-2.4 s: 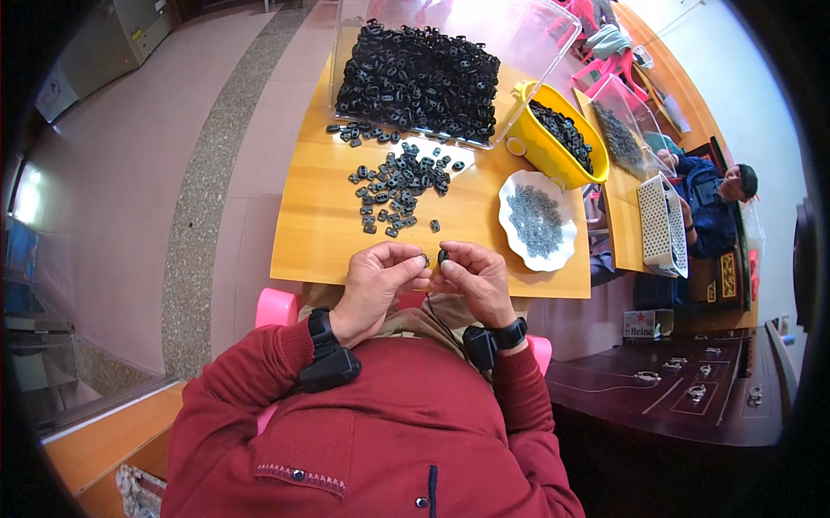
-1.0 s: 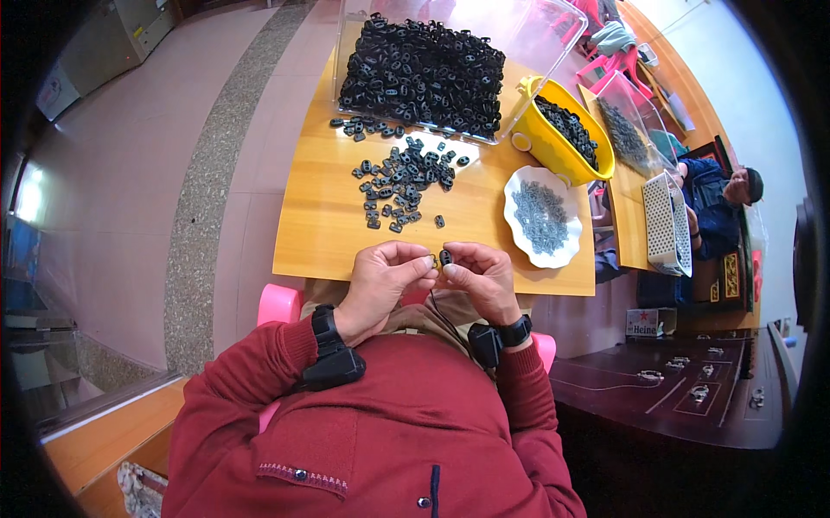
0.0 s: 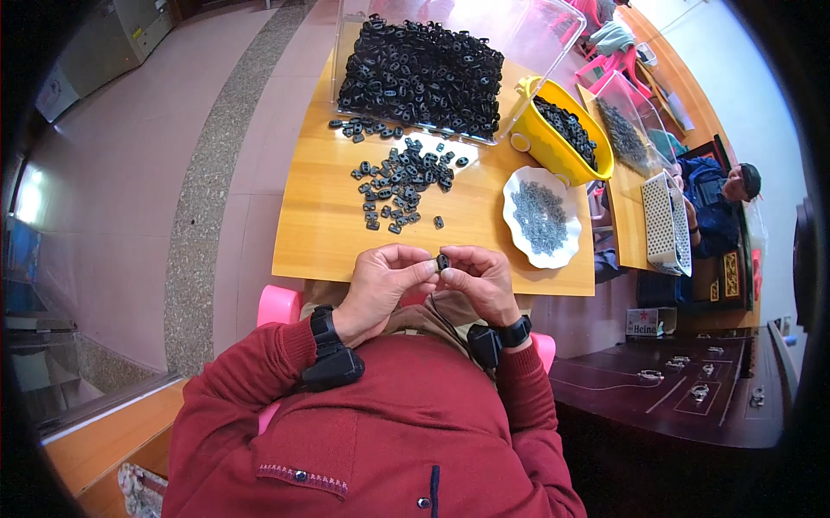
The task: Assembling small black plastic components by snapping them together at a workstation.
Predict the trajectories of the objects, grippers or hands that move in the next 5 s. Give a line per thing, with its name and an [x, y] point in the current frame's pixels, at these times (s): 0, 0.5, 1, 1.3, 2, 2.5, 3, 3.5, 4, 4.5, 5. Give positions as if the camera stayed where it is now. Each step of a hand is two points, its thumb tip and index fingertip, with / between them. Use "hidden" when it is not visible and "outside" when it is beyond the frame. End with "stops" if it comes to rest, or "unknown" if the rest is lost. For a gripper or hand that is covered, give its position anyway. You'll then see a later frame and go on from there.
small black plastic insert: [438, 221] [438, 221] [438, 221] [438, 221] [438, 221] [438, 221] [438, 221] [438, 221] [438, 221] [440, 233] [429, 251]
right hand: [447, 272]/[441, 253] [447, 277]/[443, 256] [448, 280]/[442, 258] [443, 282]/[435, 261] [433, 282]/[432, 265] [436, 286]/[433, 269] [558, 183]/[560, 166] [553, 173]/[549, 166] [447, 229]/[446, 213] [448, 236]/[449, 230] [443, 252]/[439, 249]

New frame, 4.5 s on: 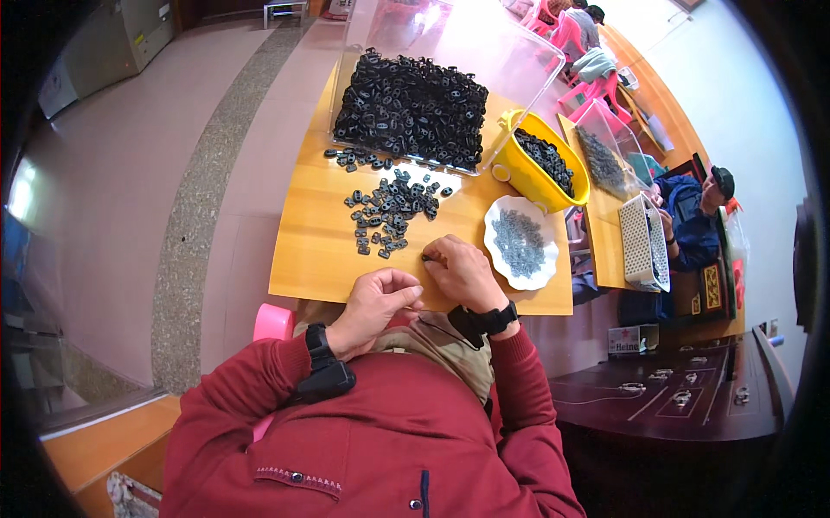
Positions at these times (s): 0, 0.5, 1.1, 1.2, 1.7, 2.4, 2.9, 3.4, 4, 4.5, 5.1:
small black plastic insert: [425, 258] [416, 274] [415, 285] [417, 286] [418, 283] hidden hidden hidden [422, 286] stops
tiny metal spring: hidden hidden hidden hidden hidden hidden [514, 248] [449, 277] [422, 286] stops
right hand: [432, 261]/[433, 255] [428, 276]/[424, 273] [496, 263]/[499, 256] [514, 261]/[517, 252] [515, 256]/[515, 254] [512, 250]/[514, 248] [518, 247]/[519, 247] [454, 277]/[452, 280] [427, 290]/[423, 287] [436, 281]/[428, 279] [432, 284]/[426, 282]

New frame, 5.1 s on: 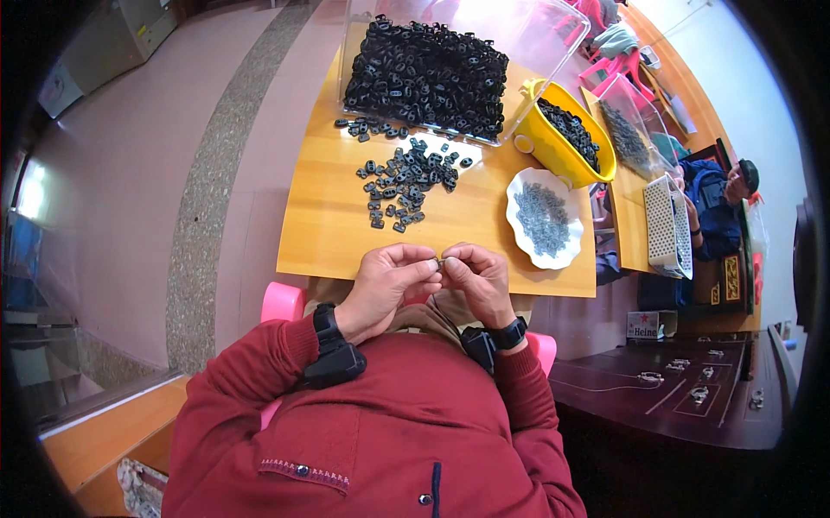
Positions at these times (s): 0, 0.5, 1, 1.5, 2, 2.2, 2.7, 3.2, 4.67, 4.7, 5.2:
small black plastic insert: [437, 263] [438, 263] [437, 265] [433, 254] [430, 253] [431, 253] [430, 253] [423, 247] stops
black oval plastic shell: hidden hidden hidden [450, 185] [447, 190] [449, 203] [458, 213] [444, 231] [432, 252] stops
left hand: [429, 263]/[432, 254] [429, 264]/[432, 256] [431, 268]/[435, 261] [426, 254]/[426, 248] [426, 255]/[425, 248] [426, 254]/[424, 249] [425, 254]/[424, 249] [417, 249]/[420, 241] [421, 249]/[420, 238] stops
right hand: [451, 260]/[444, 258] [448, 263]/[443, 263] [445, 268]/[440, 269] [457, 232]/[451, 228] [453, 193]/[457, 186] [454, 208]/[458, 197] [461, 223]/[459, 208] [453, 240]/[444, 224] [437, 258]/[434, 249] [438, 258]/[435, 249] [443, 262]/[437, 252]

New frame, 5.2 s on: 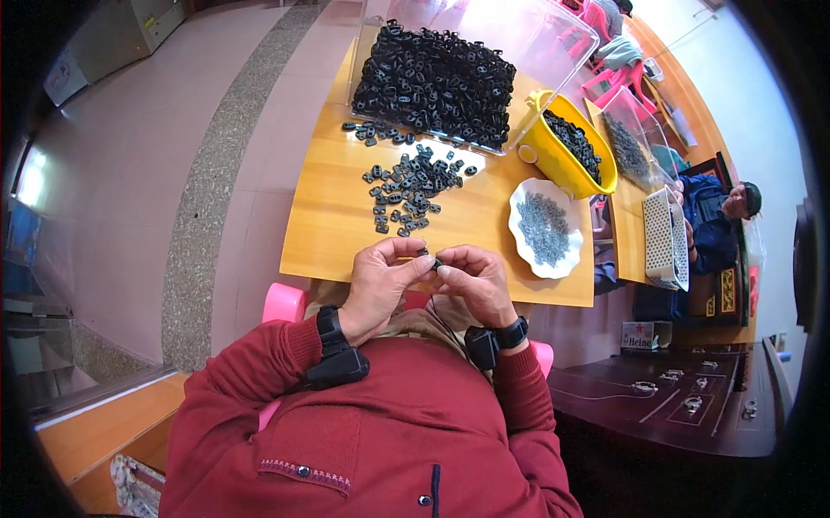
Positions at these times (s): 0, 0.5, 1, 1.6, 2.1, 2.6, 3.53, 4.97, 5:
small black plastic insert: [423, 253] [427, 251] [433, 258] [434, 258] [436, 259] [437, 261] stops
left hand: [427, 258]/[424, 247] [424, 255]/[425, 249] [428, 259]/[428, 253] [429, 260]/[429, 254] [430, 259]/[429, 255] [431, 262]/[429, 257] [431, 266]/[430, 261] stops

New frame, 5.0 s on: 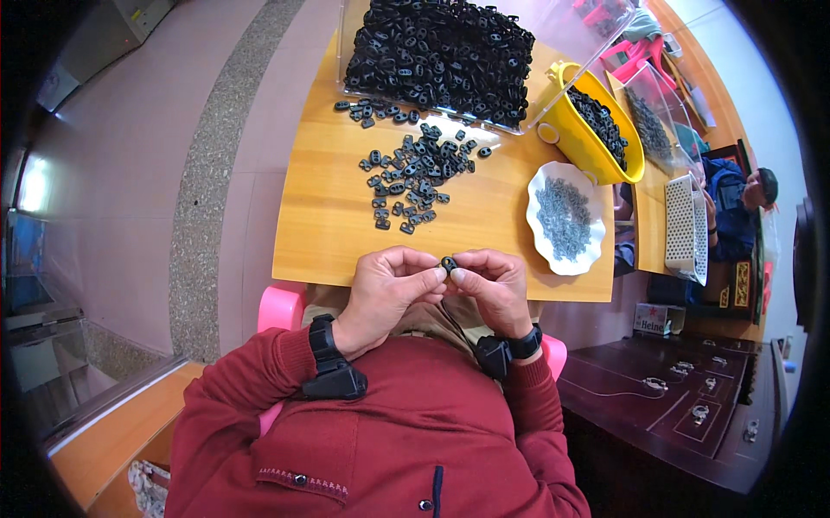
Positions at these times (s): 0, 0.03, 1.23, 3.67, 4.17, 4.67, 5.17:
small black plastic insert: [442, 198] [442, 198] [442, 198] [442, 200] [451, 214] [478, 237] [492, 265]
left hand: [437, 271]/[437, 264] [437, 271]/[437, 264] [449, 275]/[454, 263] unknown
right hand: [459, 274]/[454, 259] [459, 274]/[455, 259] [469, 273]/[462, 261] [452, 211]/[449, 197] [455, 216]/[455, 212] [479, 237]/[474, 229] [488, 268]/[480, 250]

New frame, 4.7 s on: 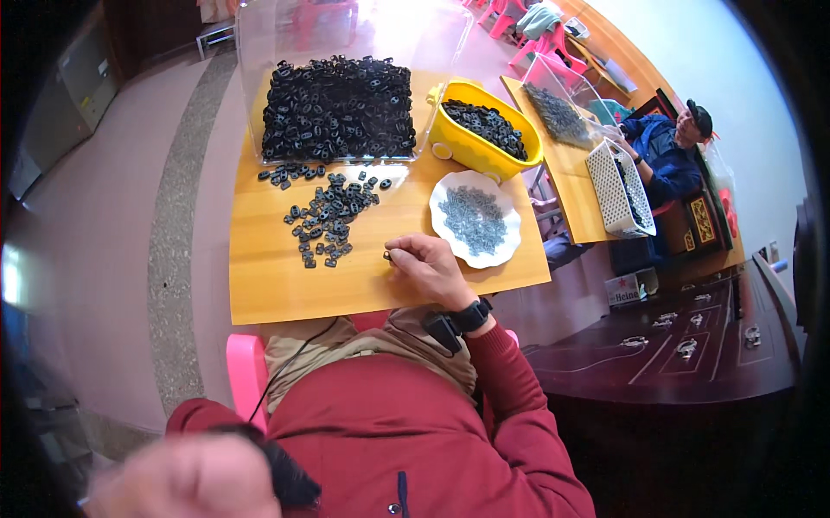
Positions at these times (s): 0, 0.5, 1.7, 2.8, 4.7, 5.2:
small black plastic insert: [388, 255] [391, 269] [380, 274] hidden hidden [378, 276]
right hand: [393, 255]/[390, 251] [398, 276]/[388, 264] [470, 233]/[469, 228] [479, 227]/[481, 221] [476, 243]/[477, 241] [481, 236]/[481, 233]

